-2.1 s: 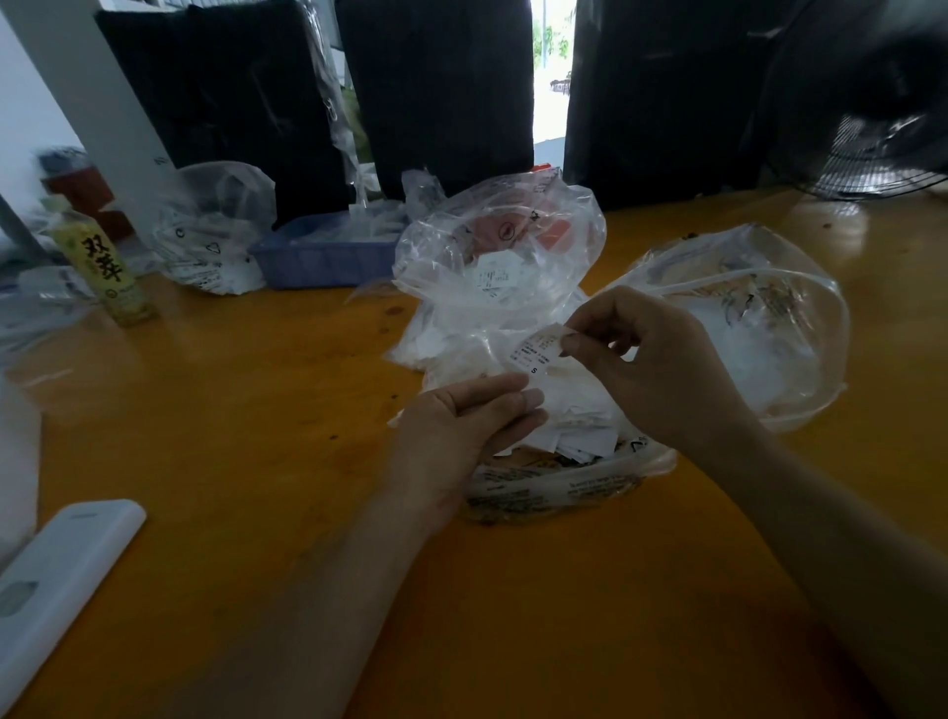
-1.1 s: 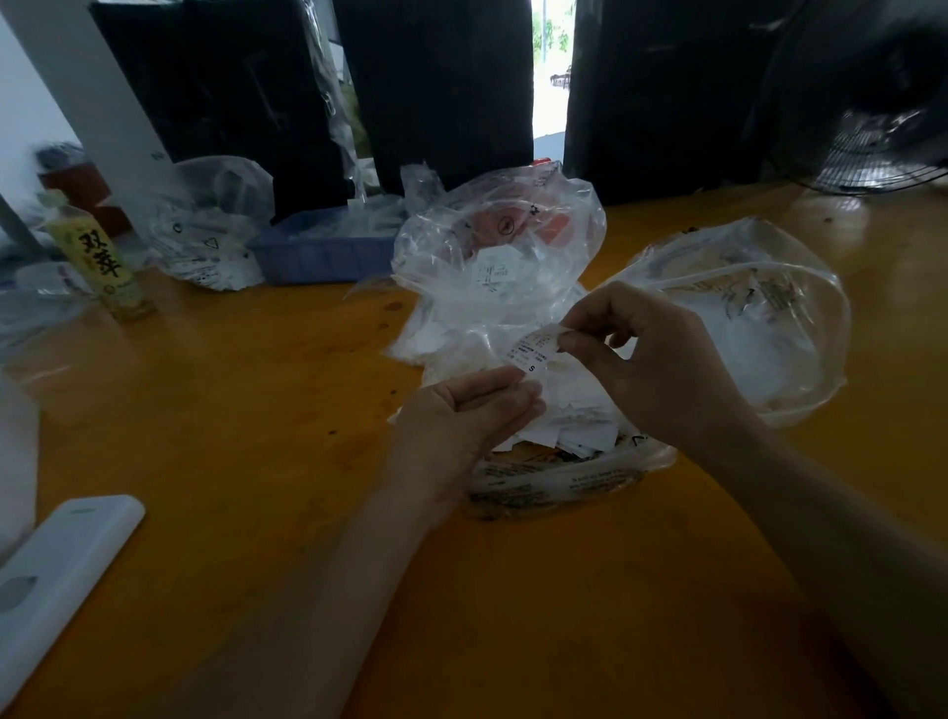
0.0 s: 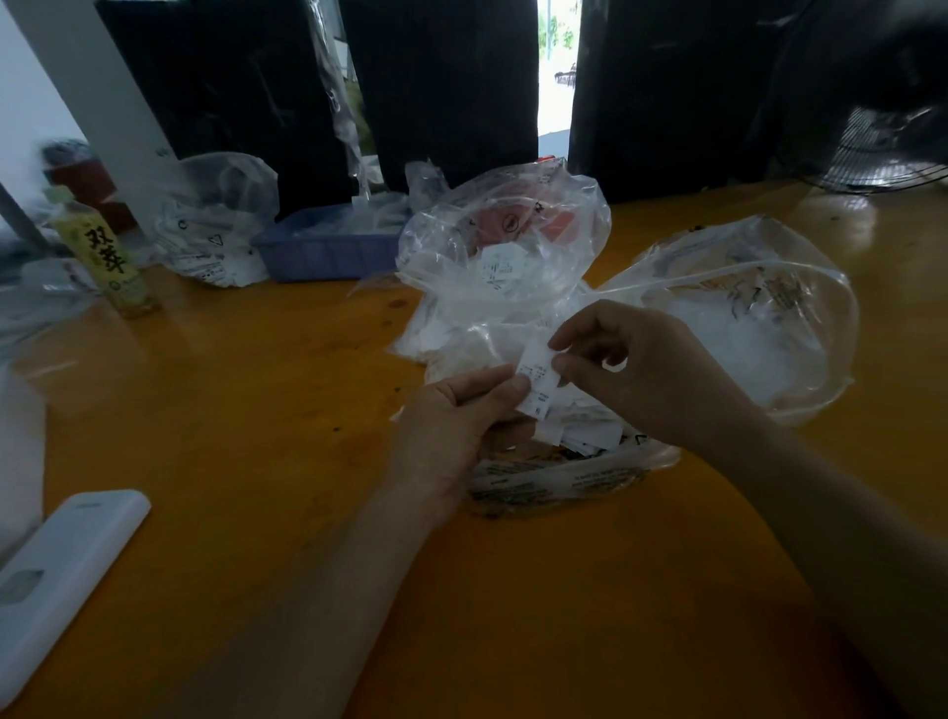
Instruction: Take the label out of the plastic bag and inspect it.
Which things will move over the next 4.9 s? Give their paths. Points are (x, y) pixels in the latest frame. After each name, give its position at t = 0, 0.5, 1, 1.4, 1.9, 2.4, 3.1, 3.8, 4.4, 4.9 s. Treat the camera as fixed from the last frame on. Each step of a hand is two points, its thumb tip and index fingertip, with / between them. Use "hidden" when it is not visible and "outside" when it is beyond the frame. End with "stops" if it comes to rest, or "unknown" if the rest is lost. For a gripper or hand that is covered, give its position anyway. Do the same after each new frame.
white printed label: (539, 378) (522, 408) (526, 235) hidden hidden hidden hidden hidden hidden hidden
small clear plastic bag: (536, 381) (522, 405) (526, 235) hidden hidden hidden hidden hidden hidden hidden
small clear plastic bag: hidden hidden hidden hidden hidden (674, 309) (531, 379) (523, 390) (491, 384) (500, 398)
left hand: (527, 383)/(529, 371) (524, 373)/(533, 367) (505, 360)/(528, 367) (494, 365)/(523, 372) (495, 368)/(523, 376) (489, 363)/(521, 374) (515, 363)/(528, 371) (533, 381)/(527, 387) (503, 375)/(495, 372) (512, 384)/(506, 383)
right hand: (555, 361)/(552, 346) (532, 398)/(530, 388) (552, 200)/(552, 206) (626, 229)/(635, 261) (695, 354)/(693, 364) (689, 283)/(684, 308) (543, 371)/(543, 359) (533, 365)/(531, 350) (546, 401)/(536, 372) (564, 365)/(574, 369)

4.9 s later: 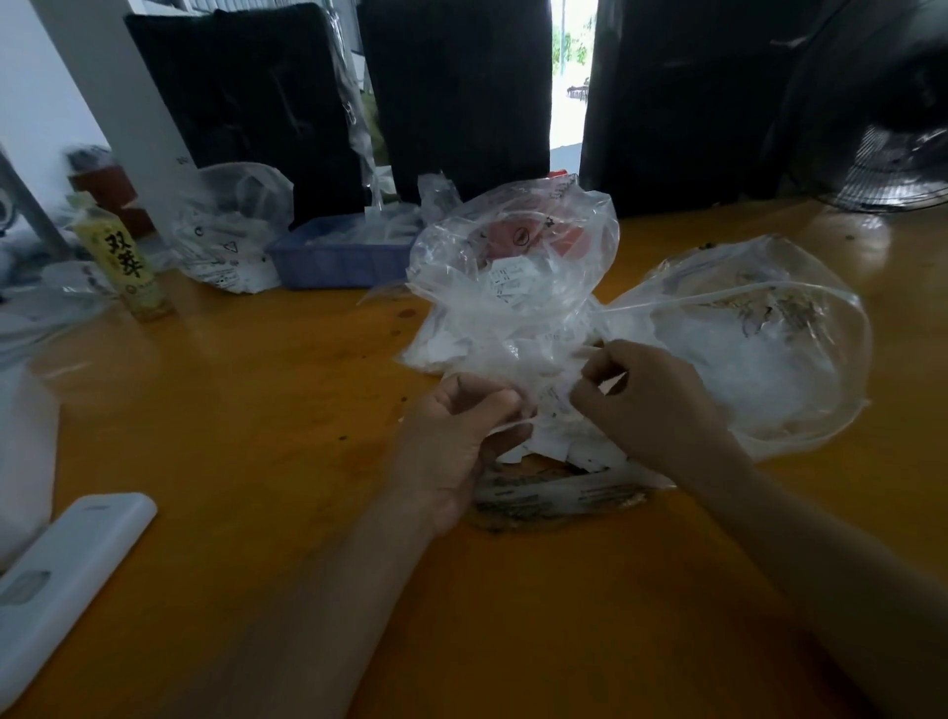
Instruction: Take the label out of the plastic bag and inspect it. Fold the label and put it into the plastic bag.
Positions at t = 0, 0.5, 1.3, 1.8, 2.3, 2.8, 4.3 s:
small clear plastic bag: (507, 412) (517, 409) (529, 403) (519, 384) (511, 376) (518, 378) hidden
white printed label: hidden hidden hidden (582, 371) (568, 341) (555, 360) hidden
left hand: (519, 398)/(512, 397) (551, 418)/(548, 428) (533, 391)/(536, 389) (511, 386)/(513, 381) (510, 380)/(523, 373) (516, 382)/(531, 378) (495, 363)/(528, 373)
right hand: (571, 380)/(581, 384) (531, 399)/(529, 391) (540, 394)/(548, 403) (551, 367)/(546, 362) (579, 345)/(585, 338) (569, 357)/(573, 351) (554, 239)/(558, 244)

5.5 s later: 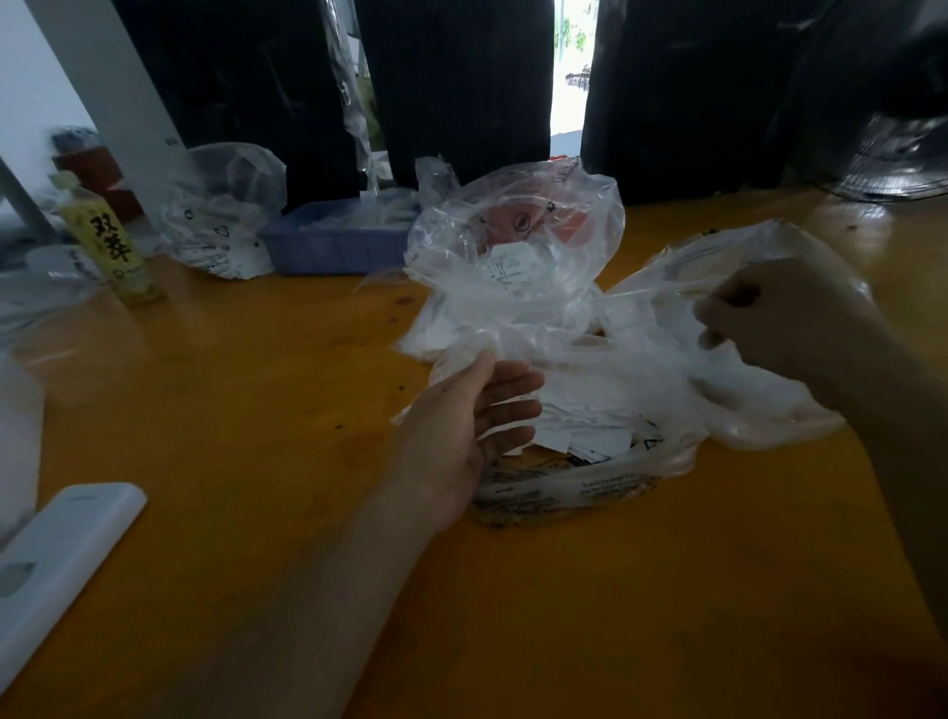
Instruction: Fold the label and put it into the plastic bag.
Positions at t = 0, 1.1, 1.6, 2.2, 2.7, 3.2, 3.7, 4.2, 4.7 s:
small clear plastic bag: hidden (535, 377) (509, 378) (507, 378) (507, 368) (510, 365) (515, 360) (514, 365) (513, 374)
white printed label: hidden hidden hidden hidden (576, 358) (567, 335) (581, 343) (564, 361) (564, 373)
left hand: (484, 353)/(527, 368) (532, 376)/(522, 377) (503, 371)/(502, 368) (500, 375)/(504, 363) (498, 363)/(505, 360) (494, 359)/(504, 357) (502, 363)/(511, 358) (504, 361)/(515, 357) (509, 365)/(519, 358)
right hand: (698, 301)/(703, 330) (552, 355)/(551, 368) (554, 403)/(543, 389) (566, 382)/(565, 393) (578, 336)/(585, 319) (587, 327)/(575, 324) (585, 333)/(576, 321) (565, 351)/(547, 335) (559, 362)/(542, 347)

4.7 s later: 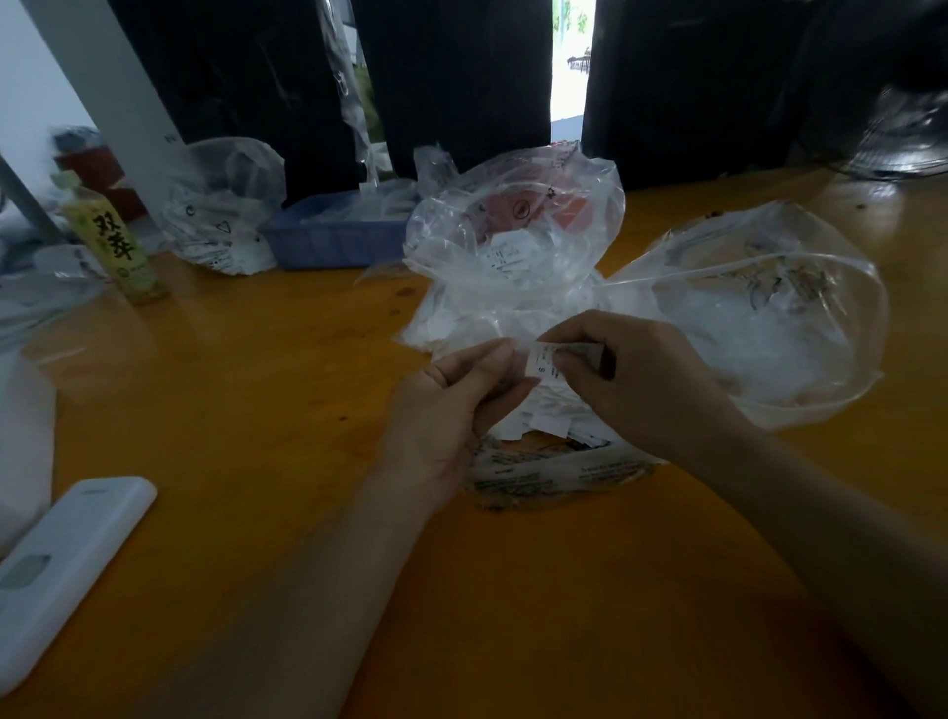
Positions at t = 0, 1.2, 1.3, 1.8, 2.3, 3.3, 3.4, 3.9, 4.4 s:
small clear plastic bag: (512, 362) (518, 366) (519, 366) (525, 359) (517, 368) (532, 367) (534, 371) (538, 361) (524, 371)
white printed label: (564, 360) (566, 359) (566, 359) (577, 345) (561, 366) (591, 346) (589, 364) (599, 347) (587, 366)
left hand: (509, 352)/(519, 346) (520, 360)/(524, 350) (514, 356)/(521, 351) (514, 354)/(525, 351) (519, 357)/(518, 348) (531, 372)/(537, 363) (533, 376)/(542, 366) (527, 360)/(537, 365) (515, 348)/(526, 351)
right hand: (559, 349)/(541, 335) (553, 355)/(551, 339) (553, 355)/(549, 338) (564, 338)/(559, 326) (550, 362)/(545, 333) (543, 343)/(554, 344) (539, 357)/(547, 360) (553, 328)/(555, 345) (537, 358)/(543, 367)

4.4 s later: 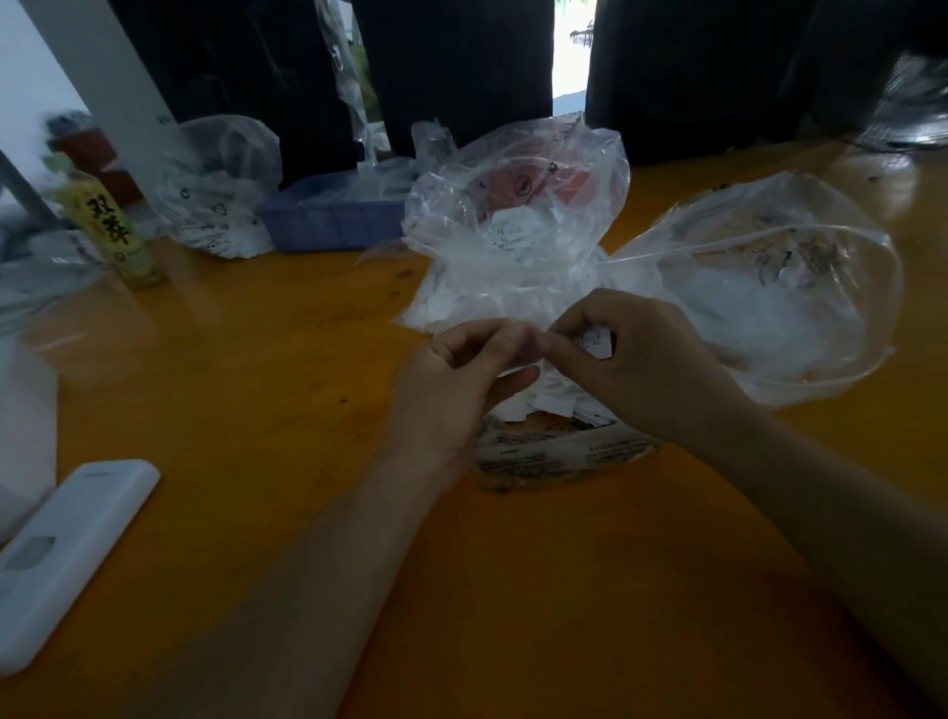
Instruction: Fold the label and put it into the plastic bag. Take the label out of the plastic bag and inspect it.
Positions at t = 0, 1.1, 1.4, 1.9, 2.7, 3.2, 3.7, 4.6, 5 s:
small clear plastic bag: (526, 348) (523, 327) (521, 324) (519, 324) (521, 321) (519, 337) (517, 342) (512, 360) (522, 351)
white printed label: (591, 342) (577, 299) (586, 288) (581, 297) (575, 303) (564, 324) (560, 324) (553, 346) (564, 341)
left hand: (517, 325)/(528, 329) (512, 323)/(533, 323) (513, 324)/(525, 325) (515, 327)/(519, 323) (523, 335)/(528, 325) (519, 329)/(529, 329) (519, 325)/(530, 336) (511, 321)/(529, 338) (522, 347)/(523, 331)
right hand: (539, 335)/(545, 344) (572, 295)/(570, 268) (581, 283)/(582, 257) (579, 289)/(577, 266) (574, 294)/(572, 272) (566, 311)/(558, 293) (572, 308)/(564, 296) (554, 334)/(556, 323) (553, 335)/(567, 325)

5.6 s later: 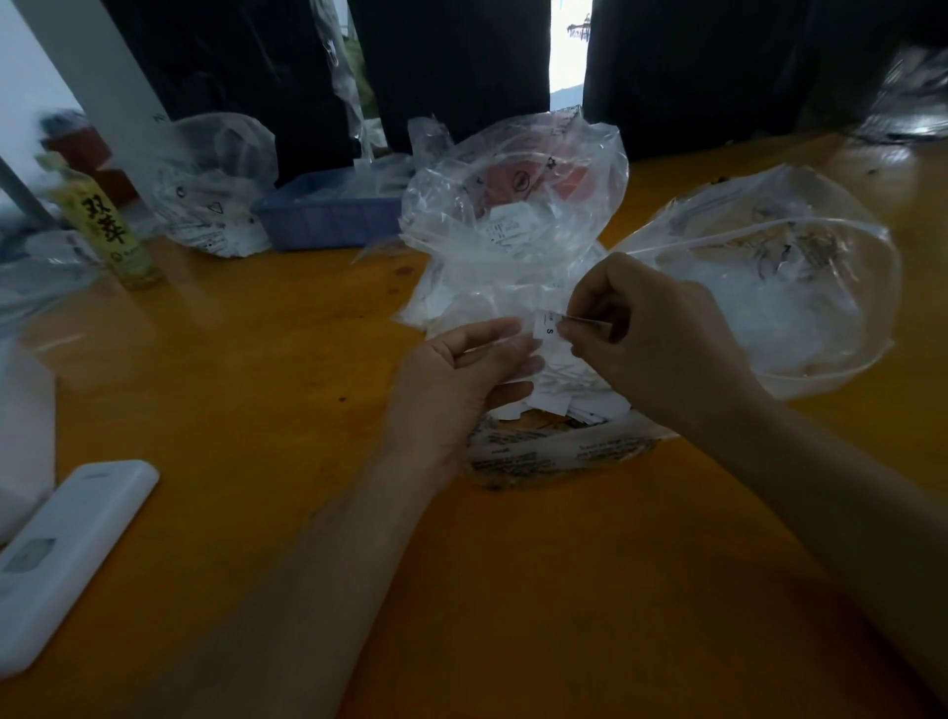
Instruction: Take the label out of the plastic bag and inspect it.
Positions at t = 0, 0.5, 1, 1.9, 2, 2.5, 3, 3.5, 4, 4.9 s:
small clear plastic bag: (521, 342) (529, 350) (541, 361) (542, 341) (536, 354) (521, 364) (536, 360) (548, 326) (558, 205) hidden
white printed label: (566, 325) (564, 345) (556, 362) (548, 338) (541, 353) (521, 367) (538, 363) (548, 329) (558, 208) hidden
left hand: (529, 336)/(522, 319) (525, 332)/(512, 319) (533, 345)/(523, 331) (536, 350)/(524, 333) (541, 353)/(531, 339) (528, 339)/(513, 332) (533, 346)/(524, 331) (531, 348)/(515, 327) (559, 377)/(560, 381) (524, 352)/(537, 349)
right hand: (563, 321)/(577, 308) (556, 331)/(561, 332) (548, 343)/(550, 343) (560, 304)/(563, 311) (555, 315)/(555, 323) (530, 338)/(528, 340) (542, 321)/(559, 293) (542, 277)/(550, 281) (569, 152)/(580, 172) (733, 304)/(740, 332)

